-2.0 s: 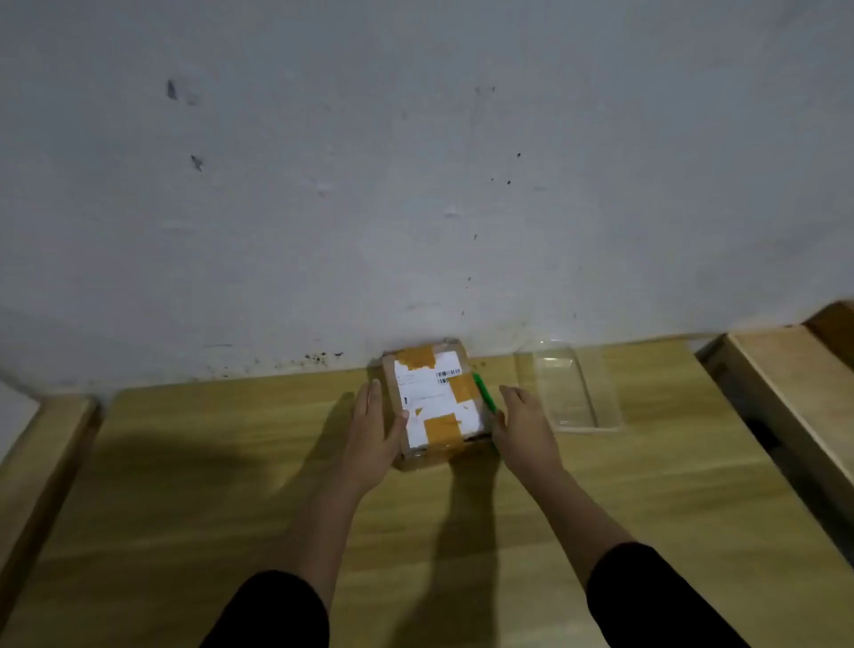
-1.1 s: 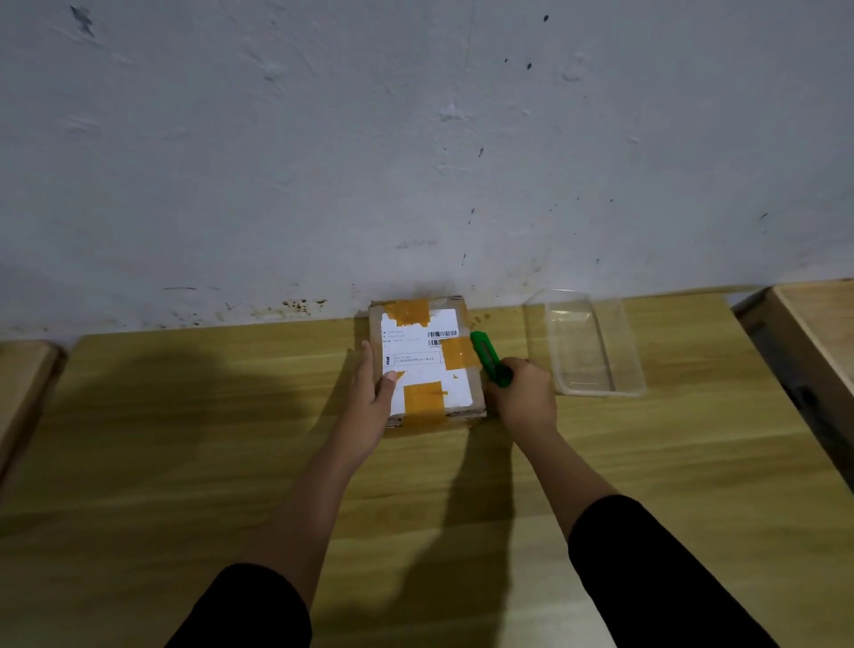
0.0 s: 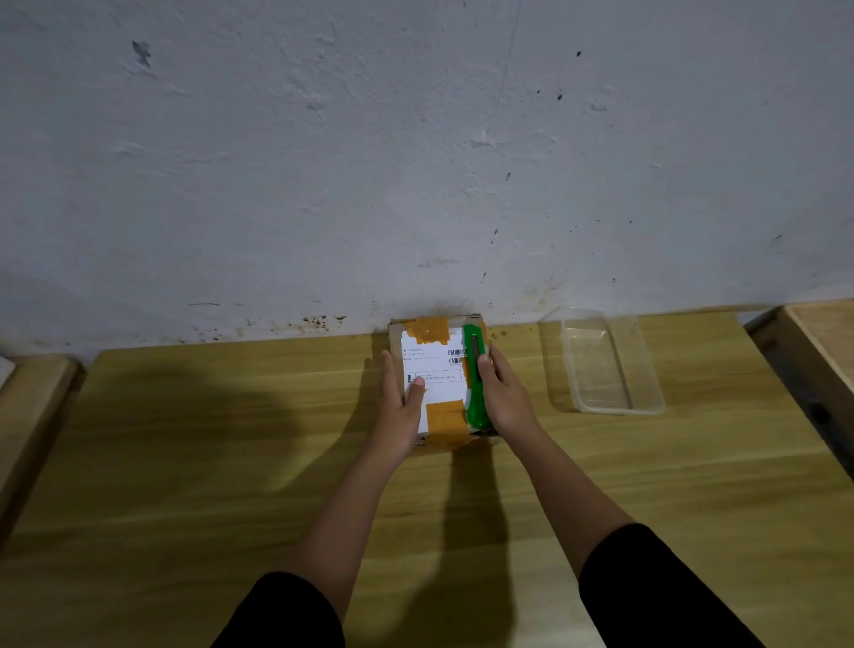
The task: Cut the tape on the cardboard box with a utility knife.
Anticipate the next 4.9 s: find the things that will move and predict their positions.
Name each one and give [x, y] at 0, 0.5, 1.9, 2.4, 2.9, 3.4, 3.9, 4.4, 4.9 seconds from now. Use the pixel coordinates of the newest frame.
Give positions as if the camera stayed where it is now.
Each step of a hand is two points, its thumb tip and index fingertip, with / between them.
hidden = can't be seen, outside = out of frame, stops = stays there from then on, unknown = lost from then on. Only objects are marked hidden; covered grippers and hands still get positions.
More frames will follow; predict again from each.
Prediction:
taped cardboard box with white label: [442, 379] [453, 491] [442, 475] [443, 476] [439, 474] stops
green utility knife: [476, 375] [493, 481] [560, 464] [543, 456] [520, 444] [522, 448] [530, 462] [548, 482] [528, 457]
left hand: [424, 374]/[389, 345] [435, 495]/[390, 454] [412, 458]/[366, 425] [418, 457]/[371, 420] [423, 459]/[368, 420] [420, 458]/[366, 422] [418, 455]/[364, 424] stops
right hand: [483, 352]/[489, 340] [498, 459]/[500, 433] [554, 479]/[564, 423] [543, 468]/[545, 416] [529, 468]/[522, 413] [529, 469]/[521, 414] [549, 492]/[526, 432] [575, 514]/[542, 454] [550, 482]/[526, 424]

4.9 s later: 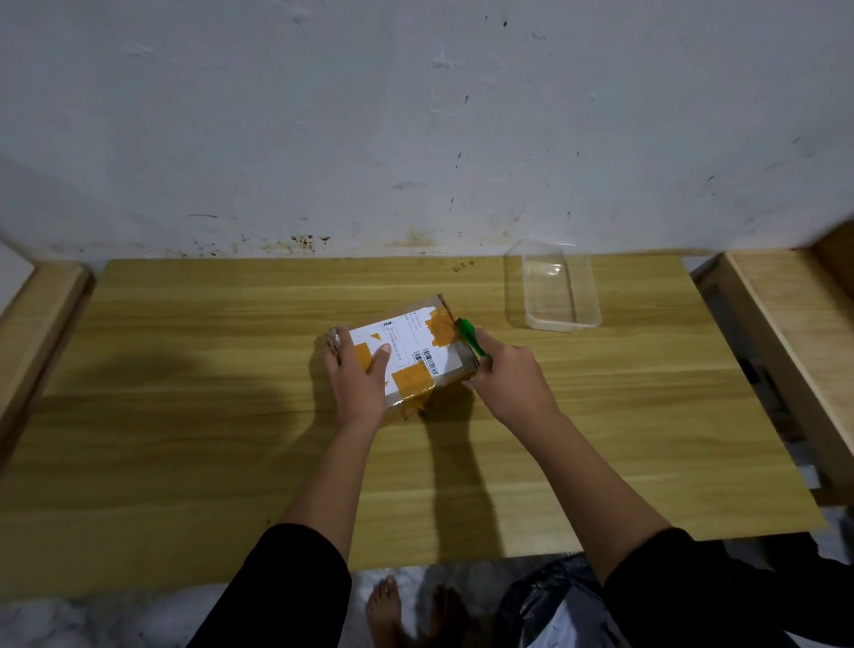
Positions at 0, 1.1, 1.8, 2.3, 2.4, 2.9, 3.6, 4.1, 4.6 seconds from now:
taped cardboard box with white label: [403, 355] [405, 355] [404, 365] [420, 358] [420, 356] [421, 356] [421, 356] [424, 350] [420, 342]
green utility knife: [472, 341] [480, 354] [504, 354] [501, 348] [497, 346] [493, 361] [505, 390] [522, 392] [520, 374]
left hand: [382, 342]/[339, 323] [382, 341]/[338, 322] [388, 358]/[352, 324] [441, 383]/[390, 332] [442, 380]/[389, 332] [439, 378]/[389, 332] [442, 377]/[390, 331] [430, 371]/[391, 339] [448, 351]/[426, 322]
right hand: [487, 357]/[474, 316] [496, 373]/[480, 331] [515, 367]/[506, 333] [512, 360]/[501, 327] [509, 357]/[503, 325] [507, 374]/[498, 342] [512, 397]/[496, 365] [530, 400]/[523, 368] [530, 385]/[525, 355]

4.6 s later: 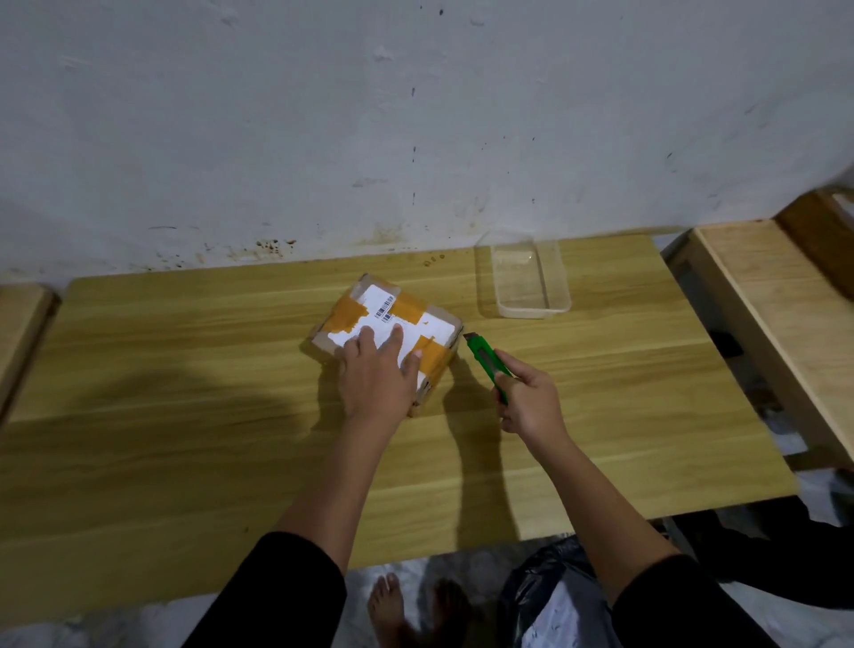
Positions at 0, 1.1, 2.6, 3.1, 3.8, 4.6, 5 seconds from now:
taped cardboard box with white label: [388, 339] [382, 336] [383, 334] [381, 336] [375, 334] [353, 289] [354, 288]
green utility knife: [490, 363] [469, 350] [469, 365] [480, 376] [475, 368] [459, 354] [452, 299]
left hand: [416, 346]/[394, 319] [414, 358]/[387, 318] [416, 353]/[387, 316] [415, 355]/[386, 318] [386, 345]/[319, 328] [331, 302]/[313, 280] [330, 303]/[319, 287]
right hand: [499, 374]/[494, 344] [479, 360]/[474, 331] [484, 375]/[470, 349] [496, 387]/[486, 356] [477, 375]/[482, 342] [455, 370]/[468, 326] [455, 311]/[464, 290]

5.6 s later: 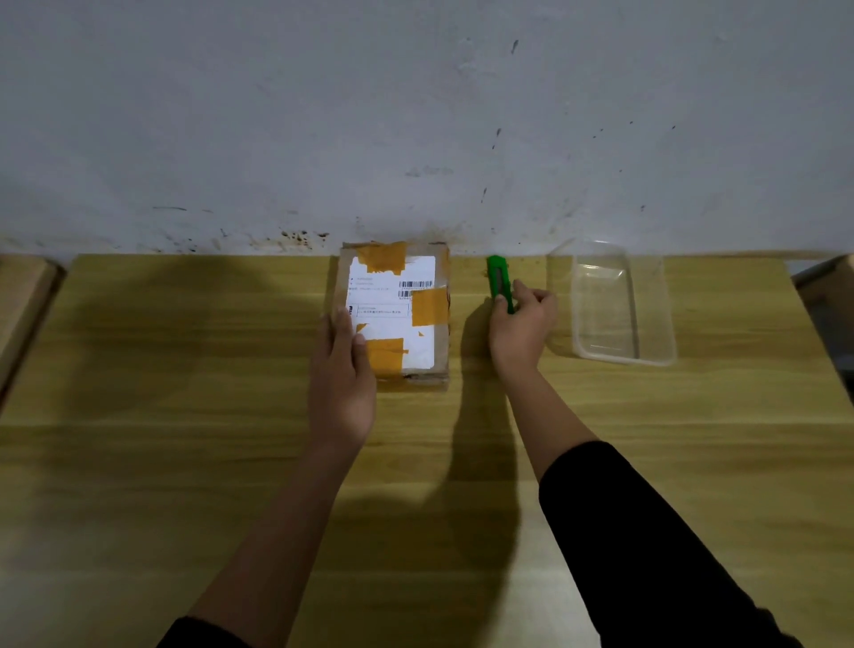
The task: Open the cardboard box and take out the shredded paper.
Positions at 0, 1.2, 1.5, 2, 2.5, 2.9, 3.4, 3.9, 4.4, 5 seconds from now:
taped cardboard box with white label: [392, 313] [393, 415] [383, 434] [391, 378] [399, 372] [403, 372] [396, 381] stops
green utility knife: [500, 286] [497, 344] stops
left hand: [359, 332]/[340, 302] [348, 471]/[310, 408] [323, 411]/[299, 356] [305, 243]/[308, 209] [341, 271]/[328, 231] [315, 283]/[302, 289] [390, 412]/[378, 362] [391, 446]/[382, 354] [388, 470]/[396, 356] [384, 472]/[397, 369]
right hand: [507, 292]/[523, 275] [450, 464]/[463, 415] [455, 417]/[467, 391] [472, 230]/[479, 212] [491, 298]/[510, 261] [489, 287]/[497, 262] [418, 396]/[440, 346] [394, 470]/[419, 354] [405, 471]/[409, 359] [399, 472]/[407, 363]

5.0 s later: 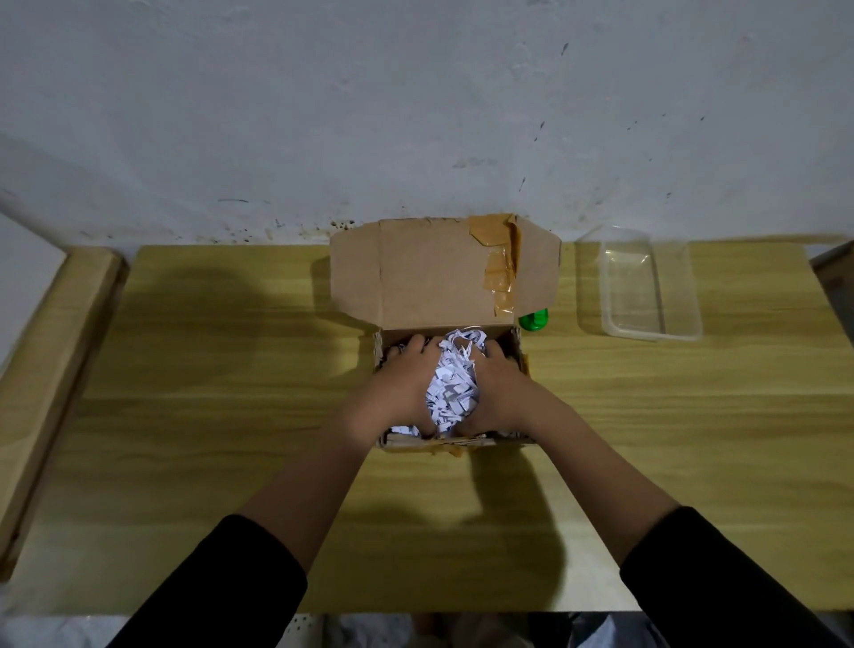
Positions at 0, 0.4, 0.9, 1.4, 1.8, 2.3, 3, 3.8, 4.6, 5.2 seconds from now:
bundle of white shredded paper: [454, 383] [454, 382] [453, 385] [454, 383] [457, 382] [459, 375] [474, 354] [707, 384] [675, 433] [704, 433]
left hand: [434, 435]/[441, 345] [438, 430]/[442, 339] [429, 436]/[439, 344] [431, 434]/[441, 337] [432, 433]/[443, 349] [440, 427]/[446, 333] [446, 417]/[467, 305] [720, 442]/[759, 330] [712, 466]/[727, 376] [753, 464]/[738, 371]
right hand: [448, 435]/[450, 340] [449, 427]/[447, 348] [452, 437]/[446, 346] [441, 416]/[438, 348] [439, 413]/[441, 351] [445, 401]/[447, 342] [456, 386]/[463, 318] [748, 429]/[741, 359] [717, 450]/[722, 390] [782, 459]/[795, 387]

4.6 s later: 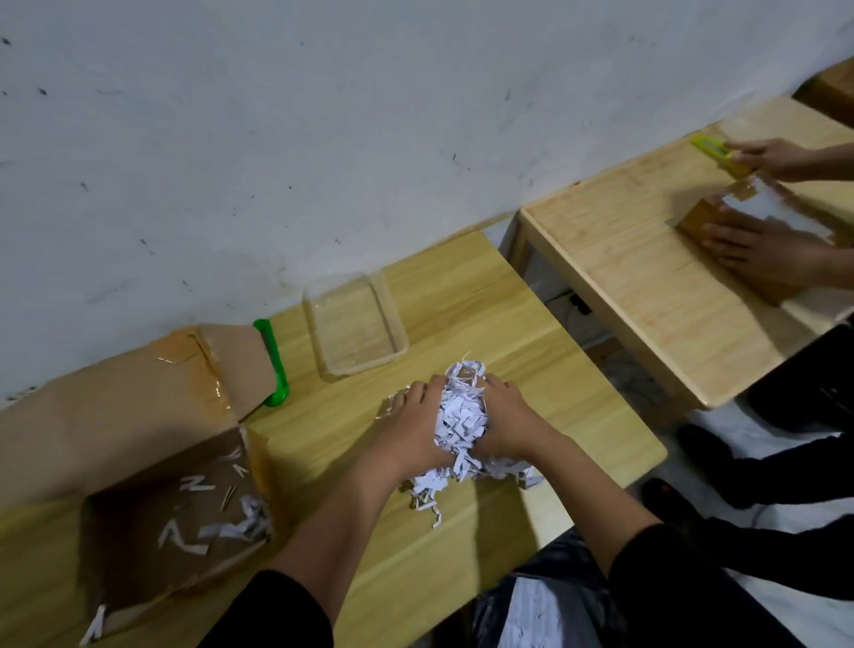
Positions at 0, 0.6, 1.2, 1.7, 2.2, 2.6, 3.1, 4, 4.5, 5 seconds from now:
taped cardboard box with white label: [163, 478] [163, 478] [163, 478] [163, 478] [163, 478] [163, 478] [163, 478] [210, 457] stops
bundle of white shredded paper: [460, 425] [468, 419] [468, 427] [456, 426] [460, 426] [461, 426] [478, 424] stops
small bunch of white paper scraps: [220, 518] [220, 518] [220, 518] [220, 518] [220, 518] [220, 518] [220, 518] [193, 523] [235, 508] [224, 514]
left hand: [456, 456]/[444, 371] [461, 446]/[433, 370] [450, 420]/[438, 404] [448, 418]/[441, 413] [428, 427]/[432, 385] [431, 425]/[426, 393] [187, 455]/[191, 431] [102, 526]/[99, 496] [97, 525]/[97, 495] [98, 522]/[103, 489]
right hand: [457, 439]/[450, 383] [477, 432]/[473, 364] [516, 418]/[466, 379] [473, 419]/[465, 414] [480, 409]/[474, 394] [478, 401]/[475, 381] [300, 454]/[290, 429] [185, 536]/[179, 541] [213, 525]/[233, 491] [236, 513]/[233, 505]

